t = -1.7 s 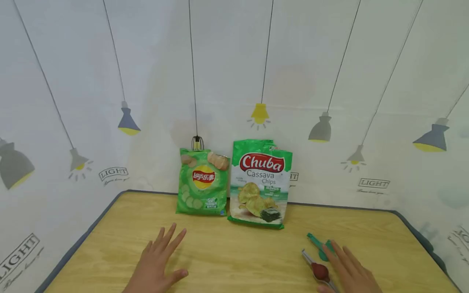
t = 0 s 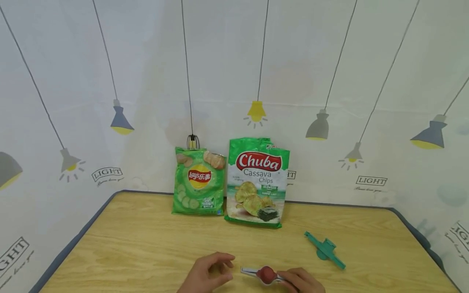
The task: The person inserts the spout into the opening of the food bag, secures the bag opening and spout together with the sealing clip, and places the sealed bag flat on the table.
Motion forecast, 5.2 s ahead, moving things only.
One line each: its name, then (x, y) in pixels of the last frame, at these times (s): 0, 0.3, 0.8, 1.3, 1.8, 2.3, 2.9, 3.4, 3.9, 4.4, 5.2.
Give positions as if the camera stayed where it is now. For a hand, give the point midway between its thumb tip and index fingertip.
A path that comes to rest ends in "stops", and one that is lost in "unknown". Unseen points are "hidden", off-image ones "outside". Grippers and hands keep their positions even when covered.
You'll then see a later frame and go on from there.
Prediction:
red capped spout: (267, 274) (256, 274) (252, 273) stops
gray sealing clip: (267, 277) (256, 276) (252, 276) (251, 277) (251, 279) (252, 279) (253, 278) (253, 275) stops
left hand: (233, 260) (235, 264) (232, 265) (231, 267) (231, 270) (231, 270) (231, 270) (233, 264) (231, 261) stops
right hand: (277, 271) (266, 270) (262, 269) (262, 270) (263, 271) (265, 271) (264, 271) (266, 270) (265, 270) (265, 271) (263, 275)

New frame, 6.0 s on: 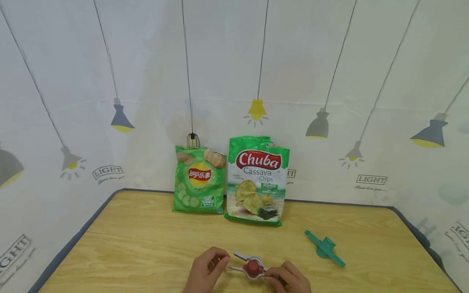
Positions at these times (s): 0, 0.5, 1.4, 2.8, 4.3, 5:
red capped spout: (253, 268) (251, 270) (246, 277) (234, 260) (248, 272) (248, 272)
gray sealing clip: (254, 269) (252, 271) (255, 278) (261, 268) (285, 252) (285, 252)
left hand: (231, 251) (241, 259) (251, 270) (237, 252) (245, 260) (194, 210)
right hand: (265, 270) (262, 272) (259, 276) (273, 267) (294, 248) (261, 264)

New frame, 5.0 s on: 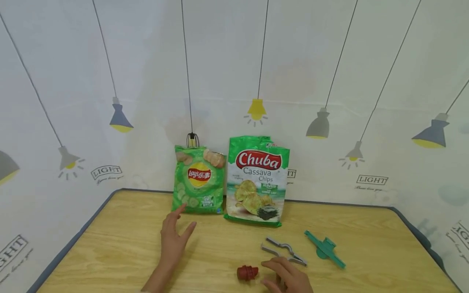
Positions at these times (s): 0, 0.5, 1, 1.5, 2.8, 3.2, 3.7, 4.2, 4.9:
green Lay's chip bag: (199, 181) (199, 181) (199, 181) (199, 181) (187, 196) (191, 207) (206, 217) (223, 227) (234, 240)
red capped spout: (248, 273) (246, 274) (247, 273) (247, 273) (258, 268) (260, 263) (275, 241) (283, 223) (284, 215)
left hand: (194, 210) (176, 196) (181, 195) (187, 197) (187, 214) (188, 226) (196, 234) (214, 233) (222, 231)
right hand: (261, 265) (236, 271) (239, 266) (241, 266) (252, 257) (254, 252) (269, 231) (278, 214) (283, 207)

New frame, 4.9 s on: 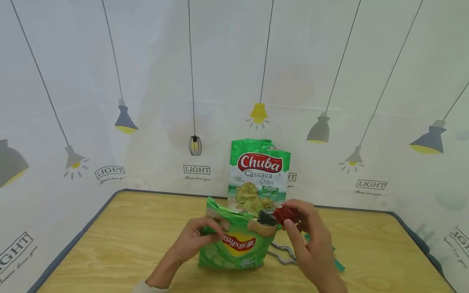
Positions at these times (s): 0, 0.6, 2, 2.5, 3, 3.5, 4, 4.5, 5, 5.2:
green Lay's chip bag: (236, 239) (238, 256) (238, 260) stops
red capped spout: (285, 216) (276, 232) (267, 243) stops
left hand: (223, 232) (219, 236) (252, 231) (260, 233) stops
right hand: (284, 208) (275, 222) (264, 234) (267, 234) (266, 234) (269, 234) (280, 226) (296, 234) (292, 254) (290, 257)

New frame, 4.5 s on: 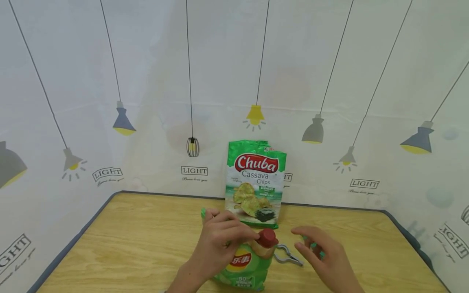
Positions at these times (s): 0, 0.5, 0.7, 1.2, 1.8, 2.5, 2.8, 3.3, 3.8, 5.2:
gray sealing clip: (283, 254) (283, 254) (282, 253) (282, 254) (283, 257) (296, 246) (303, 246) (299, 257) (284, 250) (264, 243)
left hand: (256, 233) (255, 233) (255, 233) (256, 233) (256, 234) (256, 234) (256, 234) (256, 234) (257, 234) (247, 230)
right hand: (292, 231) (288, 252) (287, 255) (290, 259) (290, 260) (306, 250) (315, 251) (314, 255) (300, 253) (281, 246)

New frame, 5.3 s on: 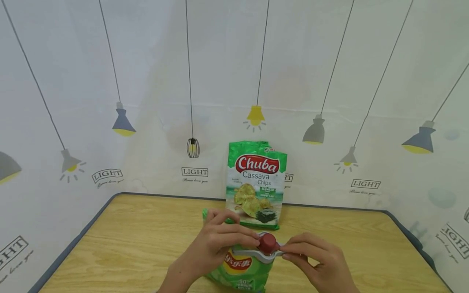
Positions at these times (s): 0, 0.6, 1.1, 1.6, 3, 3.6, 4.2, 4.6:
red capped spout: (267, 243) (267, 242) (267, 241) (266, 241) (264, 243) (262, 244) (259, 246) (259, 247)
gray sealing clip: (266, 247) (265, 248) (264, 249) (263, 249) (262, 248) (260, 248) (257, 249) (256, 249)
right hand: (282, 248) (280, 246) (280, 246) (280, 247) (277, 248) (273, 251) (269, 254) (269, 256)

